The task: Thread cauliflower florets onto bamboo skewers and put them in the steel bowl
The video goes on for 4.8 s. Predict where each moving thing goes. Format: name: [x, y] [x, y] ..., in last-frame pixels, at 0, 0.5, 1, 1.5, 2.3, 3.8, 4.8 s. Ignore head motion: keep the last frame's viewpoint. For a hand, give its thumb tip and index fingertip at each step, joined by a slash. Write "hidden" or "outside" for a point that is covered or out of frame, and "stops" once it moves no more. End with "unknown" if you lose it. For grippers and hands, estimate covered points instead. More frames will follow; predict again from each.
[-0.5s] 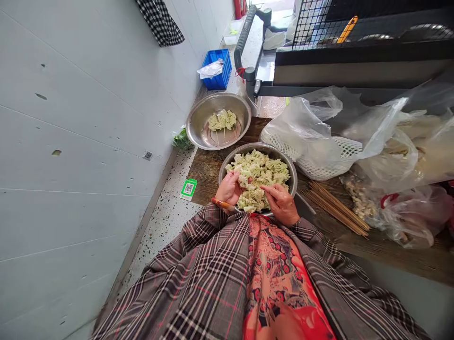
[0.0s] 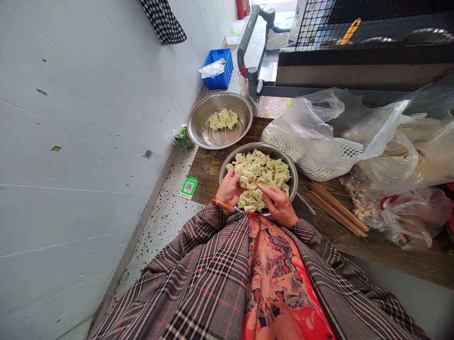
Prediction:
bamboo skewer: [257, 185] [256, 185] [258, 185] [258, 187] [259, 191] [270, 186] [273, 185]
cauliflower floret: [245, 180] [246, 180] [249, 183] [250, 187] [250, 190] [263, 184] [266, 184]
left hand: [244, 172]/[243, 169] [246, 175]/[244, 171] [246, 175]/[244, 171] [248, 179]/[244, 180] [248, 185]/[246, 185] [240, 177]/[241, 175] [240, 179]/[238, 181]
right hand: [264, 196]/[256, 185] [263, 196]/[256, 186] [265, 196]/[257, 185] [266, 196]/[257, 187] [266, 198]/[257, 192] [275, 188]/[271, 187] [276, 188]/[273, 187]

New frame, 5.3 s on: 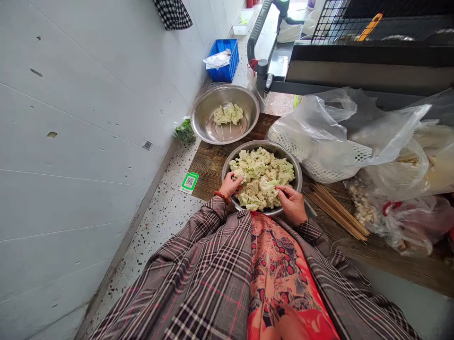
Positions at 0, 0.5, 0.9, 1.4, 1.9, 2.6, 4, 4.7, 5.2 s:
cauliflower floret: [238, 174] [242, 174] [249, 174] [252, 173] [254, 170] [258, 173] [265, 179] stops
left hand: [246, 177]/[237, 175] [240, 176]/[242, 170] [247, 174]/[252, 165] [254, 182]/[254, 165] [254, 177]/[248, 163] [256, 175]/[251, 176] [260, 184]/[259, 180] stops
right hand: [277, 191]/[273, 189] [275, 193]/[270, 192] stops

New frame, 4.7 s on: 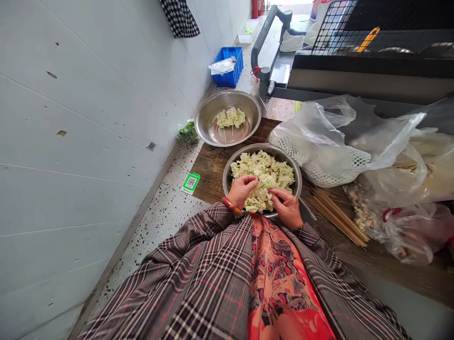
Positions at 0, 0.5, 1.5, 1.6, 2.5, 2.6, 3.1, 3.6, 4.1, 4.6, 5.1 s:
bamboo skewer: [267, 190] [267, 189] [268, 190] [268, 190] [268, 190] [267, 190] [266, 186] [266, 188] [266, 190] [267, 190] [284, 181]
cauliflower floret: [263, 190] [263, 190] [263, 190] [263, 190] [263, 190] [263, 190] [262, 187] [261, 187] [262, 189] [263, 190] [277, 180]
cauliflower floret: [266, 180] [267, 180] [267, 183] [267, 183] [267, 182] [266, 182] [265, 177] [264, 177] [265, 179] [266, 181] [282, 172]
left hand: [260, 183]/[258, 182] [260, 183]/[257, 183] [257, 180]/[256, 179] [258, 179]/[256, 180] [259, 182]/[258, 184] [261, 184]/[259, 185] [261, 177]/[262, 181] [259, 176]/[258, 181] [261, 179]/[257, 187] [263, 181]/[259, 189] [244, 169]/[247, 165]
right hand: [271, 195]/[266, 194] [271, 195]/[266, 194] [273, 196]/[268, 195] [273, 196]/[267, 196] [273, 194]/[267, 195] [272, 194]/[266, 194] [270, 190]/[264, 190] [270, 193]/[265, 192] [270, 193]/[265, 195] [269, 193]/[265, 196] [285, 184]/[281, 184]

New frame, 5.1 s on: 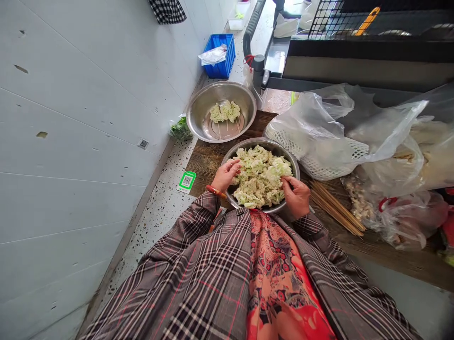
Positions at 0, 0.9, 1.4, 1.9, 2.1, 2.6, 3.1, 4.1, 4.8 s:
bamboo skewer: [281, 177] [274, 181] [265, 188] [265, 188] [265, 188] [264, 189] [264, 189] [265, 189] [261, 185]
cauliflower floret: [275, 176] [268, 180] [260, 186] stops
cauliflower floret: [279, 167] [273, 173] [263, 179] stops
cauliflower floret: [238, 168] [243, 175] [242, 171] [246, 175] [247, 176] [242, 171] [242, 171] [245, 174] [247, 177]
left hand: [240, 165]/[242, 161] [246, 179]/[244, 174] [248, 173]/[245, 169] [250, 179]/[251, 167] [252, 181]/[252, 171] [246, 174]/[242, 170] [246, 176]/[239, 170] [248, 179]/[245, 175] [252, 182]/[248, 178]
right hand: [282, 180]/[278, 179] [276, 185]/[272, 186] [267, 192]/[263, 193] [267, 192]/[263, 193] [267, 192]/[263, 193] [266, 194]/[263, 194] [267, 193]/[263, 194] [267, 193]/[263, 194] [264, 190]/[261, 191]

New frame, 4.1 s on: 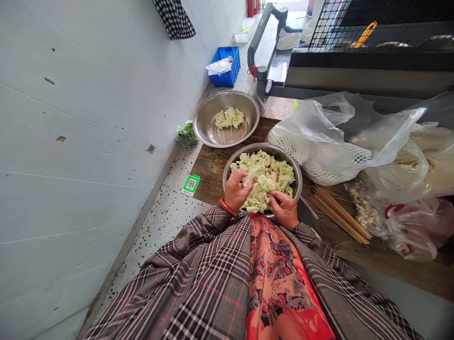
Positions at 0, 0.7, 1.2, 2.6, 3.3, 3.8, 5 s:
bamboo skewer: [267, 193] [264, 189] [261, 189] [262, 175] [255, 176] [258, 182] [263, 183]
cauliflower floret: [263, 190] [261, 188] [258, 187] [258, 170] [254, 169] [257, 174] [260, 176]
cauliflower floret: [265, 182] [264, 180] [261, 181] [261, 160] [254, 162] [256, 165] [263, 169]
cauliflower floret: [249, 178] [251, 180] [248, 179] [248, 158] [243, 161] [246, 165] [250, 164]
left hand: [252, 182]/[249, 178] [255, 185]/[251, 181] [252, 179]/[247, 178] [250, 166]/[251, 158] [255, 172]/[254, 164] [259, 178]/[258, 173] [246, 158]/[247, 155]
right hand: [270, 196]/[266, 197] [267, 193]/[264, 194] [265, 195]/[259, 193] [266, 178]/[260, 177] [257, 184]/[253, 179] [261, 187]/[257, 189] [265, 185]/[260, 190]

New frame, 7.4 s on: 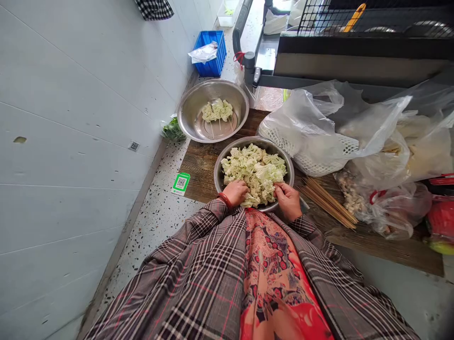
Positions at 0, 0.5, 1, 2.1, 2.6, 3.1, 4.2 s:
bamboo skewer: [273, 183] [272, 185] [271, 185] [265, 188] [262, 188] [259, 190] [258, 190]
cauliflower floret: [268, 180] [266, 181] [265, 182] [258, 184] [256, 185] stops
cauliflower floret: [271, 173] [269, 174] [267, 174] [261, 177] [258, 178] stops
cauliflower floret: [261, 172] [259, 173] [257, 174] [250, 177] [248, 177] stops
cauliflower floret: hidden [238, 194] [235, 179] [232, 176] [229, 173] [231, 171] [234, 166]
left hand: [245, 197]/[248, 195] [235, 198]/[238, 196] [235, 181]/[236, 171] [231, 173]/[231, 175] [232, 171]/[226, 170] [228, 164]/[226, 166] [233, 167]/[227, 167]
right hand: [275, 187]/[271, 188] [274, 188]/[270, 189] [272, 189]/[269, 190] [267, 189]/[265, 197] [264, 188]/[262, 195] [261, 195]/[258, 198] [261, 195]/[257, 195]

